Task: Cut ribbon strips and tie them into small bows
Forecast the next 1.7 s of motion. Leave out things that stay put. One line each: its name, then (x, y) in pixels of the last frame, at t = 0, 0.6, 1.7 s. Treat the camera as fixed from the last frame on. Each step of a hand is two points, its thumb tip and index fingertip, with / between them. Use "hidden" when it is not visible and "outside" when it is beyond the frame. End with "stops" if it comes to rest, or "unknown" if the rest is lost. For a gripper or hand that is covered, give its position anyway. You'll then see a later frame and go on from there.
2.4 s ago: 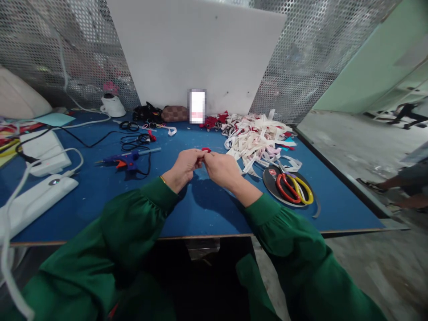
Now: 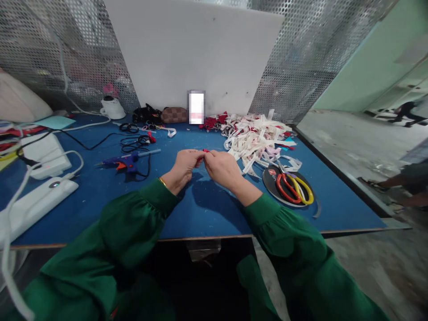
left hand: (207, 154)/(202, 158) (211, 145)/(206, 151) (209, 145)/(205, 151)
right hand: (205, 160)/(205, 163) (210, 151)/(210, 159) (210, 147)/(209, 152)

